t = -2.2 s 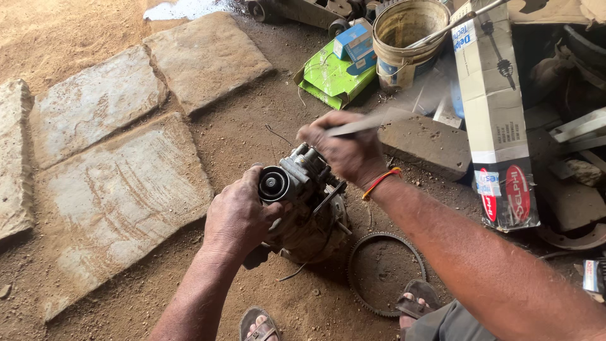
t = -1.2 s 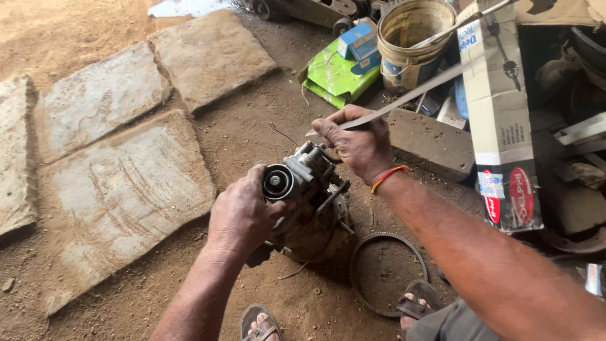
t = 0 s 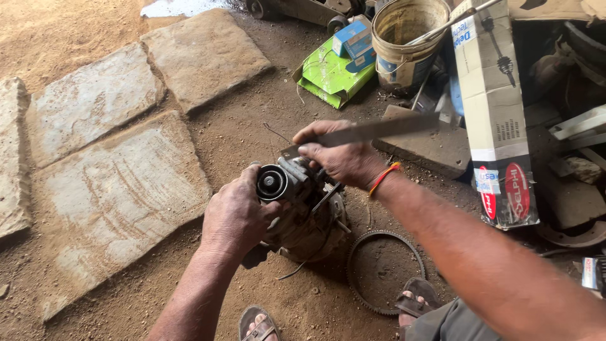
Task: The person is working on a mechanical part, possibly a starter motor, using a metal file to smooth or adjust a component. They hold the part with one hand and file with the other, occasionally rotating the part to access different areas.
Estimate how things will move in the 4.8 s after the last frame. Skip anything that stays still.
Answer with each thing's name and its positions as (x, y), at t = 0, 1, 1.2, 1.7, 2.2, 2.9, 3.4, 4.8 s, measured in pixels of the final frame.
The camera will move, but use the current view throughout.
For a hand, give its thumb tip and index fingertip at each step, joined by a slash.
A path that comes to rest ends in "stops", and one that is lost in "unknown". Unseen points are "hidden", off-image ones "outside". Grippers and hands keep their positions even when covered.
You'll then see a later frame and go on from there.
long flat metal blade: (365, 133) (355, 134) (354, 151) (407, 172) (416, 156) (416, 150) (406, 164) (378, 158)
right hand: (302, 149)/(295, 145) (318, 165)/(309, 162) (320, 168)/(311, 162) (319, 180)/(309, 173) (327, 167)/(319, 159) (329, 159)/(320, 157) (326, 163)/(321, 160) (322, 149)/(317, 146)

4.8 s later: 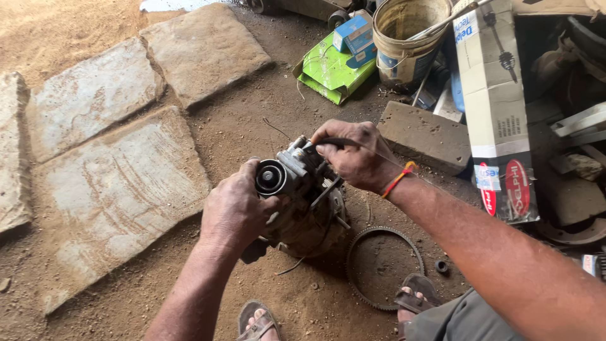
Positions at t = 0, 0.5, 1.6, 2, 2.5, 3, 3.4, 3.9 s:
long flat metal blade: (377, 153) (398, 145) (312, 140) (301, 94) (340, 76) (344, 73) (339, 74) (354, 78)
right hand: (321, 144)/(315, 141) (324, 156)/(318, 149) (315, 155)/(308, 150) (307, 163)/(305, 156) (323, 140)/(324, 135) (323, 141)/(328, 135) (323, 140)/(325, 141) (330, 138)/(332, 139)

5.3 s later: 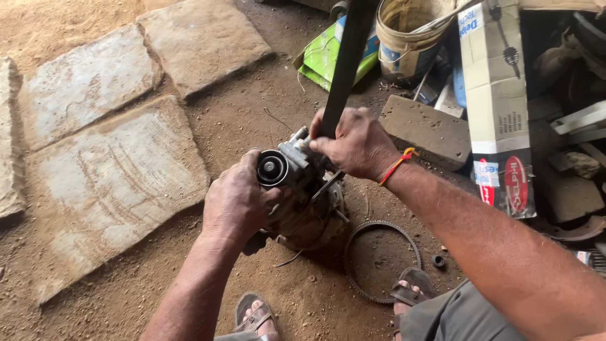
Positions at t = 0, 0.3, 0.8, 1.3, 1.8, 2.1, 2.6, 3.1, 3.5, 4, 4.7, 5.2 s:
long flat metal blade: (346, 68) (349, 68) (352, 70) (368, 70) (372, 66) (370, 69) (355, 73) (369, 71) (372, 74) (336, 90) (365, 71) (255, 203)
right hand: (315, 141)/(315, 140) (318, 142)/(320, 140) (315, 140)/(319, 139) (321, 135)/(324, 136) (326, 123)/(327, 126) (323, 124)/(325, 123) (311, 148)/(312, 141) (321, 130)/(322, 133) (319, 129)/(322, 132) (311, 151)/(312, 148) (317, 143)/(321, 142) (312, 150)/(299, 146)

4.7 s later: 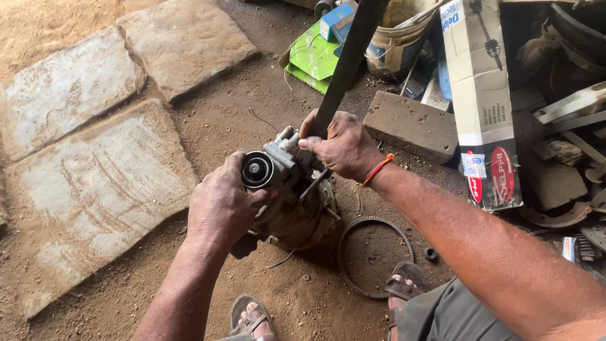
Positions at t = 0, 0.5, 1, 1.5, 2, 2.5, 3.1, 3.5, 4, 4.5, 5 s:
long flat metal blade: (346, 68) (239, 206) (341, 62) (317, 70) (338, 72) (344, 81) (336, 83) (341, 80) (346, 76) (338, 73) (350, 68)
right hand: (301, 143)/(305, 141) (296, 149)/(282, 146) (296, 139)/(297, 135) (296, 144)/(296, 145) (299, 151)/(297, 144) (299, 146)/(299, 141) (302, 151)/(301, 148) (308, 160)/(297, 155) (311, 137)/(310, 135) (303, 145)/(304, 146) (313, 129)/(314, 130)

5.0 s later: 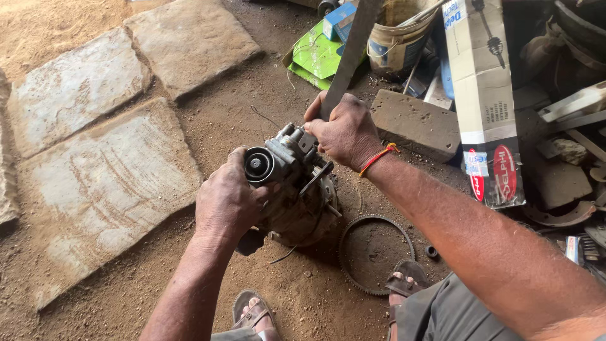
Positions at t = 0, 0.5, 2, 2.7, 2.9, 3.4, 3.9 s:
grimy metal gearbox housing: (289, 193) (285, 194) (297, 207) (311, 217) (310, 214) (302, 191) (277, 202)
long flat metal blade: (347, 66) (301, 90) (316, 114) (364, 102) (381, 101) (359, 288) (379, 230)
left hand: (267, 189)/(243, 152) (273, 186)/(244, 152) (305, 190)/(260, 187) (305, 188)/(263, 175) (308, 177)/(265, 163) (313, 134)/(276, 125) (233, 148)/(203, 150)
right hand: (311, 127)/(312, 127) (304, 158)/(296, 158) (318, 156)/(324, 171) (368, 112)/(350, 127) (377, 107)/(351, 121) (363, 224)/(345, 215) (375, 186)/(387, 155)

